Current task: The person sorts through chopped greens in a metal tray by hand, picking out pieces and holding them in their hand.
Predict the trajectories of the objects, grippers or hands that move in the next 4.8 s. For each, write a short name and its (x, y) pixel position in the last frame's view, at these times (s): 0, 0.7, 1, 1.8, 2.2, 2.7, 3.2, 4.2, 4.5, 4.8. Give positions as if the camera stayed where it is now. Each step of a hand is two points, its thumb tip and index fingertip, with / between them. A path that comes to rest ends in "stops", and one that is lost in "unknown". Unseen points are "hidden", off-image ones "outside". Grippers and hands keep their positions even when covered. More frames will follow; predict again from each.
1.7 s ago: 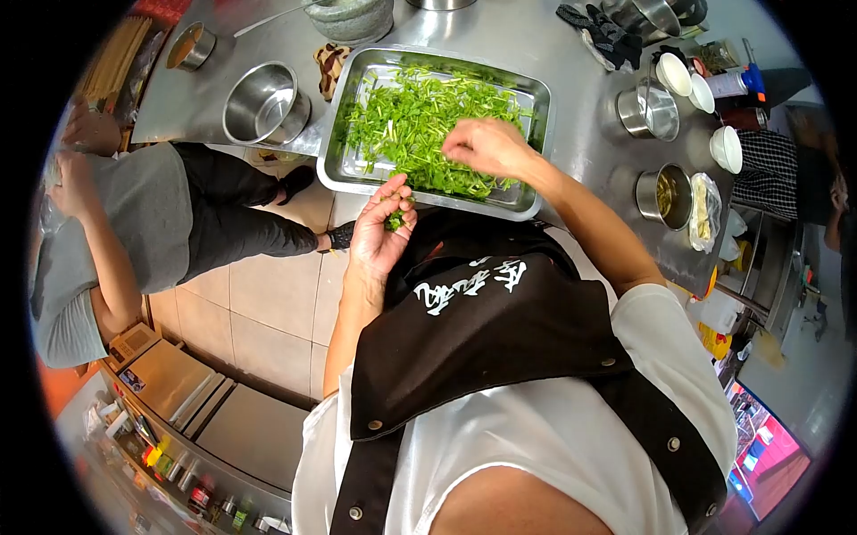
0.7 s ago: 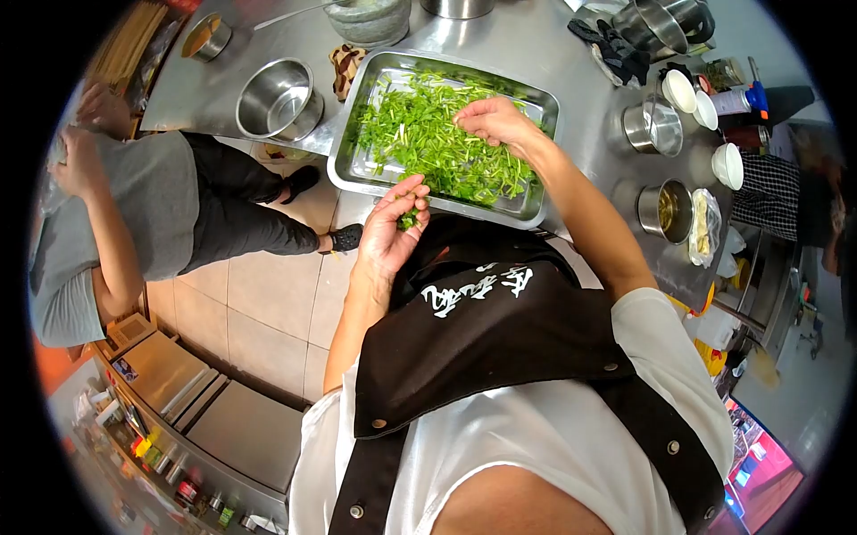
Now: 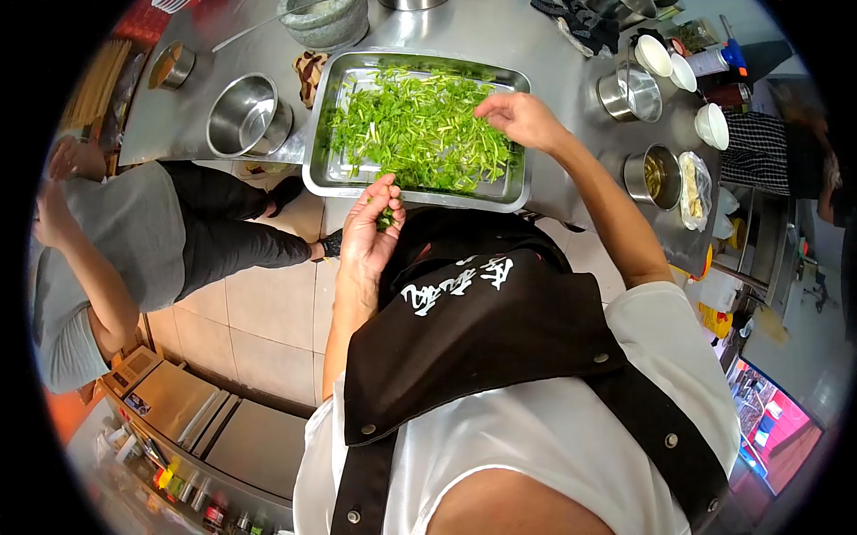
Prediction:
left hand: (384, 189)/(390, 177) (370, 203)/(376, 190) (370, 205)/(376, 191) (384, 188)/(392, 183) (411, 150)/(405, 146) (368, 145)/(369, 154) (360, 161)/(364, 160) (370, 175)/(382, 173) stops
right hand: (491, 118)/(479, 115) (447, 160)/(420, 167) (450, 148)/(444, 144) (433, 158)/(435, 147) (429, 145)/(428, 141) (454, 119)/(444, 119) (468, 161)/(461, 160) (499, 128)/(483, 113) (497, 119)/(486, 110) (480, 140)/(476, 134)

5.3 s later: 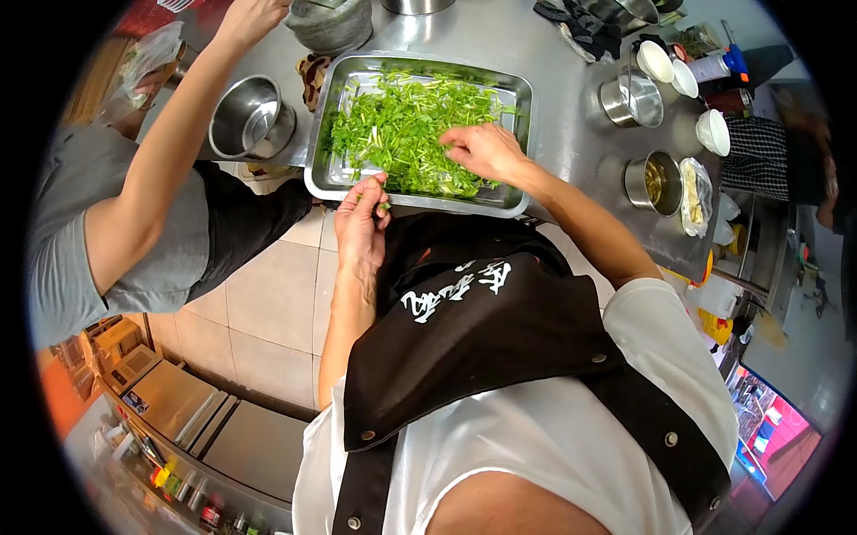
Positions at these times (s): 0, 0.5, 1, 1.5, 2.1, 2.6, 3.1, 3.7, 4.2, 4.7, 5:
small bunch of green leaf pieces: (383, 207) (382, 208) (381, 211) (382, 209) (381, 209) (388, 188) (390, 187) hidden hidden hidden (402, 193)
left hand: (373, 179)/(383, 178) (372, 183)/(380, 178) (373, 181)/(382, 179) (371, 182)/(382, 178) (373, 181)/(382, 179) (413, 172)/(411, 171) (413, 169)/(411, 173) (412, 161)/(414, 167) (405, 153)/(404, 161) (400, 154)/(397, 161) (400, 164)/(406, 168)
right hand: (454, 153)/(449, 143) (452, 179)/(441, 167) (492, 138)/(483, 121) (472, 137)/(466, 125) (436, 145)/(431, 143) (439, 167)/(438, 167) (433, 175)/(435, 171) (423, 165)/(427, 165) (442, 133)/(443, 133) (480, 154)/(466, 147) (519, 106)/(509, 103)

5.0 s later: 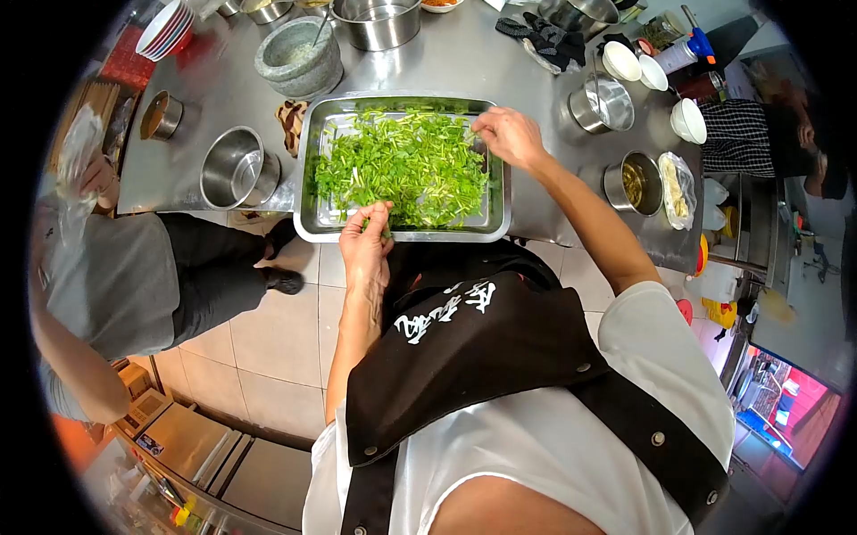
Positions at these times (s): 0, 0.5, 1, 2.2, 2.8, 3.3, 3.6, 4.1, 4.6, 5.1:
small bunch of green leaf pieces: (386, 231) (390, 237) (391, 235) (392, 228) (385, 249) (368, 259) stops
left hand: (380, 203)/(387, 206) (380, 207)/(391, 211) (381, 205)/(390, 208) (410, 210)/(414, 209) (383, 230)/(386, 226) (358, 240)/(362, 237) (355, 238)/(363, 238) (361, 241)/(366, 237) (361, 240)/(367, 236) (367, 240)/(371, 234)
right hand: (488, 131)/(479, 129) (471, 134)/(467, 135) (465, 128)/(463, 129) (418, 200)/(408, 208) (438, 149)/(439, 123) (439, 118)/(432, 105) (450, 122)/(442, 108) (448, 120)/(438, 104) (438, 133)/(431, 119) (425, 133)/(417, 117)

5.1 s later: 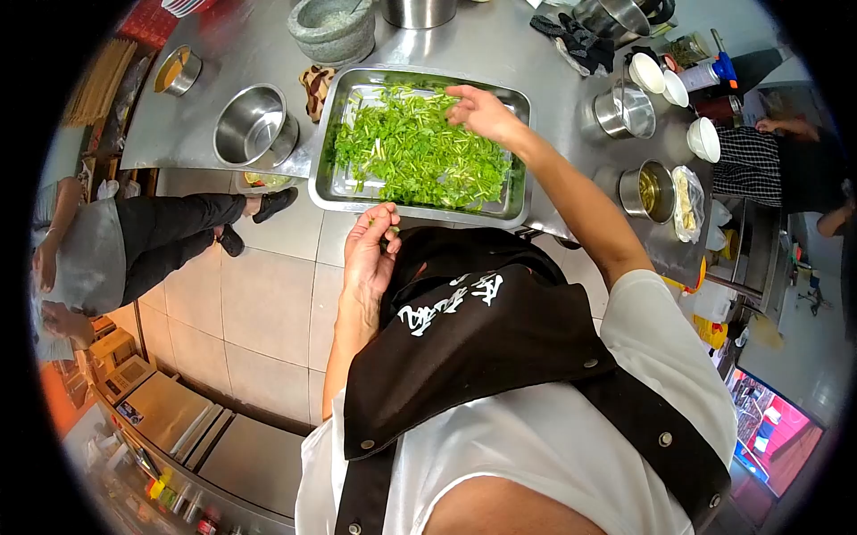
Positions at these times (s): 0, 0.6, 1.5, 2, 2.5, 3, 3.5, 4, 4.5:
small bunch of green leaf pieces: (391, 231) (389, 229) (392, 226) (416, 209) (413, 198) (388, 204) (388, 223) stops
left hand: (387, 211)/(391, 206) (382, 207)/(388, 204) (389, 202)/(397, 199) (419, 188)/(417, 186) (412, 174)/(412, 176) (381, 178)/(386, 171) (380, 199)/(388, 195) stops
right hand: (454, 113)/(447, 97) (483, 105)/(481, 90) (437, 142)/(429, 137) (433, 178)/(422, 165) (454, 143)/(440, 132) (481, 162)/(466, 162) (445, 143)/(444, 140) (444, 145)/(445, 140) (453, 147)/(452, 148)

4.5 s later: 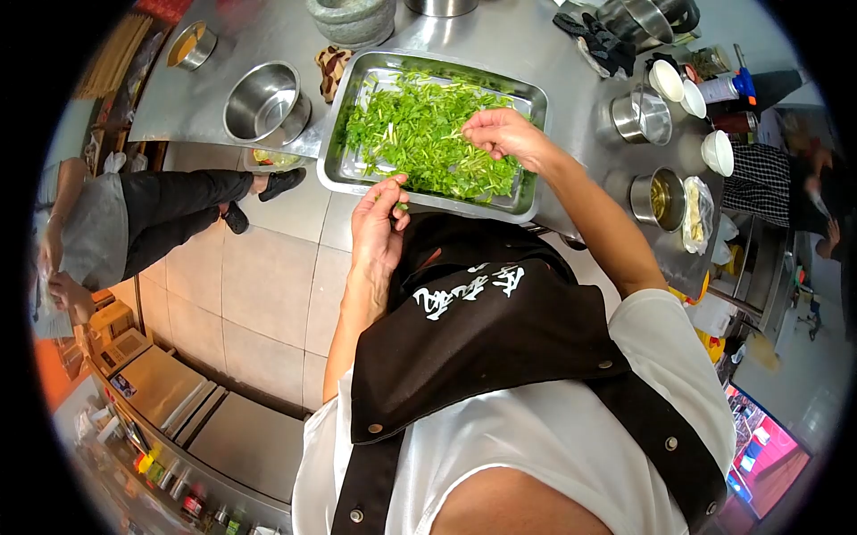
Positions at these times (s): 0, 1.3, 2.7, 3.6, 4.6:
small bunch of green leaf pieces: (400, 207) (432, 210) (439, 183) (427, 219) (424, 225)
left hand: (395, 182)/(403, 179) (441, 185)/(440, 182) (456, 182)/(457, 187) (430, 210)/(434, 202) (427, 207)/(431, 208)
right hand: (467, 136)/(466, 138) (448, 159)/(432, 152) (461, 168)/(459, 158) (494, 156)/(478, 156) (464, 146)/(461, 141)

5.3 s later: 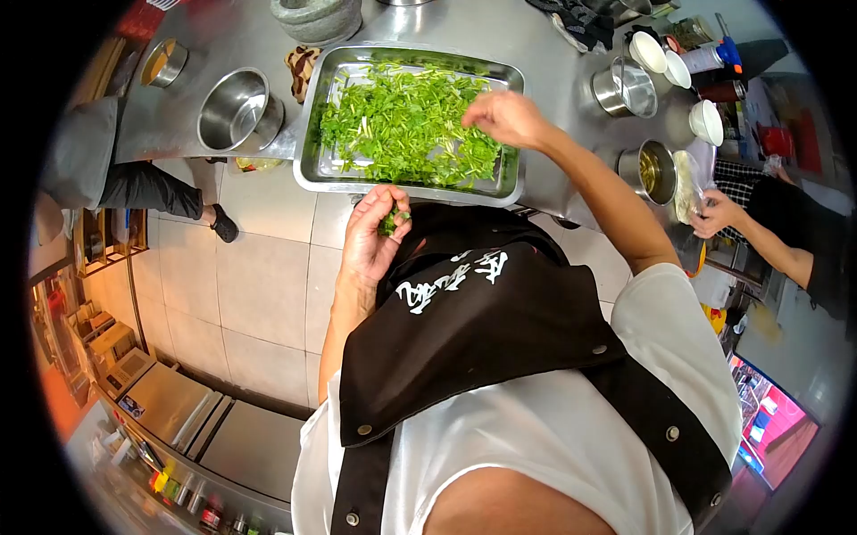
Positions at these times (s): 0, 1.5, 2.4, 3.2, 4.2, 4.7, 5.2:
small bunch of green leaf pieces: (392, 219) (386, 228) (380, 230) (377, 234) (389, 209) (387, 231) (386, 229)
left hand: (387, 195)/(398, 196) (380, 202)/(388, 201) (372, 204)/(382, 203) (373, 207)/(381, 206) (401, 193)/(402, 195) (387, 213)/(387, 202) (387, 208)/(392, 195)
right hand: (485, 131)/(464, 120) (432, 169)/(413, 168) (462, 168)/(451, 170) (427, 149)/(429, 147) (416, 192)/(419, 185) (457, 146)/(447, 148) (461, 176)/(464, 172)

